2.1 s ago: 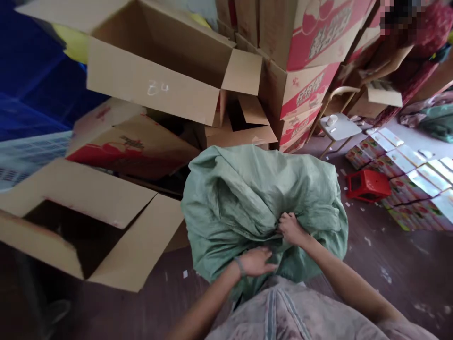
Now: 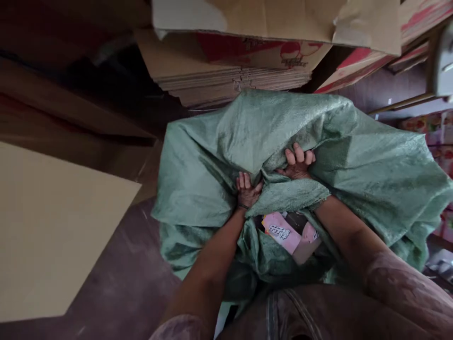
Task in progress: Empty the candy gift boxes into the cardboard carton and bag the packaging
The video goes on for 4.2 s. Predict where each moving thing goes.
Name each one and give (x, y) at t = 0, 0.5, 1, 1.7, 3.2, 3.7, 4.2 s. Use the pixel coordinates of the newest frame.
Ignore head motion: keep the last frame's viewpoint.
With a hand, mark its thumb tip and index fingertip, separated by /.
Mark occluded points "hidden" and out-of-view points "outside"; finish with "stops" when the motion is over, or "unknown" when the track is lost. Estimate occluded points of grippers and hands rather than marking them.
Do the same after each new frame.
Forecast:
large green woven sack: (290, 189) (282, 215) (275, 214) (277, 196) (268, 195) (251, 184) hidden
left hand: (259, 186)/(260, 182) (266, 195)/(263, 182) (269, 215)/(270, 201) (286, 209)/(271, 201) (277, 201)/(271, 194) unknown
right hand: (270, 165)/(280, 152) (285, 281)/(286, 236) (289, 223)/(286, 208) (290, 213)/(283, 199) (345, 155)/(355, 144) (328, 145)/(328, 143) unknown

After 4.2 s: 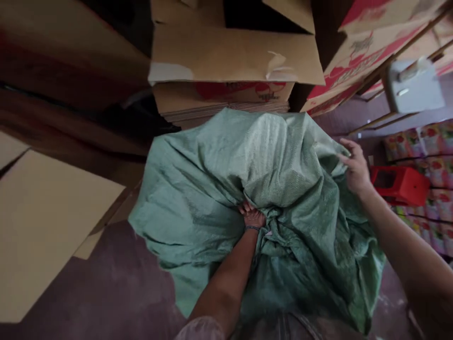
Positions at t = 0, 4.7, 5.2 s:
large green woven sack: hidden (272, 215) (271, 197)

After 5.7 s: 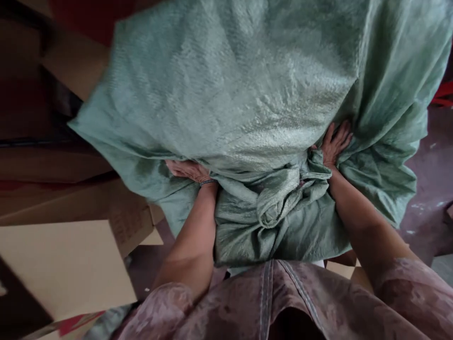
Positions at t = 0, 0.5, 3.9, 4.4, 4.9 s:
large green woven sack: (265, 127) (267, 153) (188, 247) (224, 230) (246, 183)
right hand: (308, 139)/(329, 128) (319, 154)/(333, 135) (376, 223)/(415, 159) unknown

